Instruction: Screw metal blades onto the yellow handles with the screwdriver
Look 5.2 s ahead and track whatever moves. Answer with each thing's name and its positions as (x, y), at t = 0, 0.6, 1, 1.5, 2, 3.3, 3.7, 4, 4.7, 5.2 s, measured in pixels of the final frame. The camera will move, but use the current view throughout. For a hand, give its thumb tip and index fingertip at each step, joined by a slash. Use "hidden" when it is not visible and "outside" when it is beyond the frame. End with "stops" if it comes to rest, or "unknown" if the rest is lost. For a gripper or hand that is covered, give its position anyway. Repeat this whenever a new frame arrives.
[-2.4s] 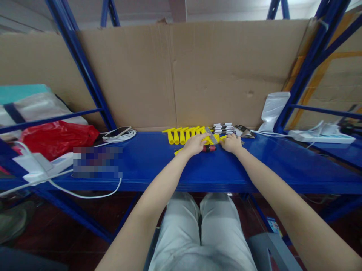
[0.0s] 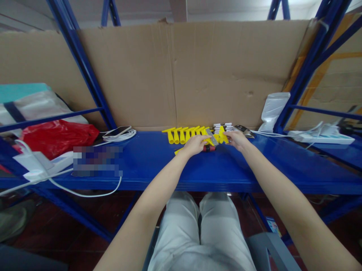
yellow clamp plate: (223, 135) (217, 135) (213, 136) (212, 136) (212, 136) (212, 137) (211, 137) (212, 138) (213, 139) (216, 143)
metal scraper blade: (212, 136) (213, 138) hidden hidden hidden hidden (215, 136) (216, 136) (217, 138) (220, 143)
left hand: (205, 141)/(211, 137) (206, 142)/(210, 136) (206, 142)/(208, 134) (206, 142)/(208, 134) (207, 141)/(211, 138) (207, 142)/(210, 138) (207, 142)/(213, 137) (207, 142)/(212, 138) (208, 144)/(213, 139) (210, 145)/(215, 143)
right hand: (222, 134)/(222, 133) (216, 131)/(219, 134) (211, 132)/(213, 135) (209, 133)/(213, 136) (211, 133)/(216, 133) (208, 140)/(214, 141) (211, 138)/(214, 140) (231, 139)/(226, 135) (227, 143)/(225, 144) (217, 133)/(219, 135)

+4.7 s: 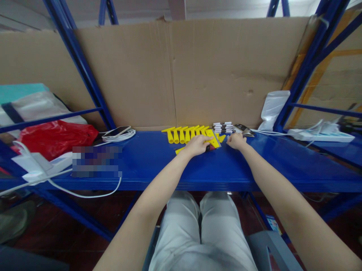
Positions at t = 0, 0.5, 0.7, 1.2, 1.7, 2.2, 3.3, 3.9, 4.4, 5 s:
yellow clamp plate: (213, 139) (216, 142) (217, 142) (217, 141) (213, 136) (213, 135) (208, 131) (201, 127) (205, 131) (205, 131)
metal scraper blade: (217, 137) (220, 142) (221, 142) (221, 142) (216, 135) hidden hidden (202, 122) (207, 126) (206, 127)
left hand: (208, 143)/(213, 138) (210, 144)/(215, 142) (211, 145)/(216, 143) (211, 145)/(216, 143) (207, 140)/(212, 136) (208, 140)/(211, 130) (201, 139)/(205, 126) (205, 137)/(202, 133) (208, 142)/(205, 138) (209, 142)/(205, 137)
right hand: (227, 142)/(225, 143) (217, 132)/(219, 134) (214, 134)/(216, 136) (214, 135)/(216, 137) (213, 132)/(214, 134) (208, 137)/(213, 138) (234, 137)/(233, 139) (234, 140)/(232, 141) (232, 140)/(230, 141) (228, 132)/(226, 135)

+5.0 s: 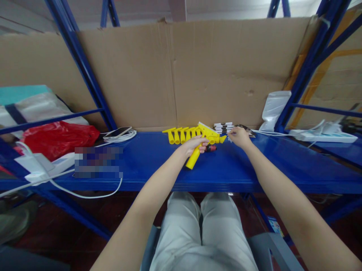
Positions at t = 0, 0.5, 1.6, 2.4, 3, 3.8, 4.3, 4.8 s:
yellow clamp plate: (206, 132) (206, 132) (209, 131) (199, 127) (196, 128) (197, 132) stops
metal scraper blade: (207, 127) (207, 127) (210, 127) (200, 123) (196, 124) hidden hidden hidden
red and black screwdriver: (208, 148) (208, 148) (208, 148) (210, 143) (211, 138) (231, 128) (231, 128) (229, 126)
left hand: (210, 142)/(206, 138) (211, 142)/(208, 138) (212, 141)/(206, 137) (205, 135)/(199, 133) (202, 135)/(198, 133) (202, 141)/(200, 138) (202, 142)/(201, 139) (200, 142)/(198, 138)
right hand: (229, 133)/(227, 135) (213, 132)/(215, 134) (214, 132)/(215, 126) unknown

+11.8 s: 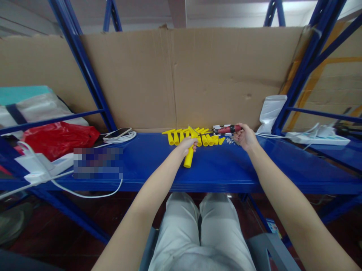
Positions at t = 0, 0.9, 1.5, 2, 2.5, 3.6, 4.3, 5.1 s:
yellow scraper handle: (191, 149) (191, 149) (190, 149) (193, 149) (192, 148) (195, 147) (195, 148) (199, 149)
yellow clamp plate: (193, 133) (193, 133) (193, 133) (195, 132) (194, 132) (200, 134) (200, 135) (209, 136)
red and black screwdriver: hidden (223, 128) (224, 131) (222, 135) (221, 139) (209, 149) stops
left hand: (199, 141)/(198, 138) (197, 142)/(197, 138) (198, 143)/(196, 139) (200, 142)/(197, 138) (198, 140)/(196, 137) (200, 141)/(204, 136) (201, 142)/(204, 136) (206, 145)/(210, 137)

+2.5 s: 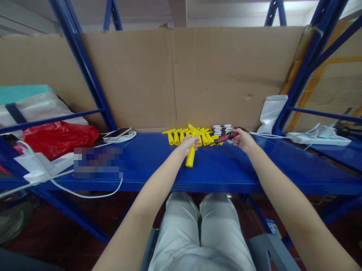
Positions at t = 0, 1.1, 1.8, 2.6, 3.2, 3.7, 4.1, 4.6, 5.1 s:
yellow scraper handle: (192, 148) (195, 147) (195, 148) (200, 149) stops
yellow clamp plate: (195, 132) (200, 134) (200, 135) (209, 136) (210, 137) (211, 136) (211, 135) (210, 135) (208, 133)
red and black screwdriver: (222, 139) (210, 149) stops
left hand: (199, 140)/(197, 137) (201, 141)/(204, 136) (201, 142)/(204, 136) (207, 145)/(211, 137) (209, 147)/(213, 139) (209, 146)/(213, 139) (209, 145)/(213, 138) (205, 145)/(214, 137) (203, 144)/(211, 131)
right hand: (229, 129)/(235, 133) (234, 148)/(227, 144) (232, 147)/(230, 147) (218, 136)/(220, 138) (215, 140)/(216, 141) (214, 140)/(217, 137) (214, 139)/(217, 136) (212, 136)/(216, 138) (223, 131)/(222, 132)

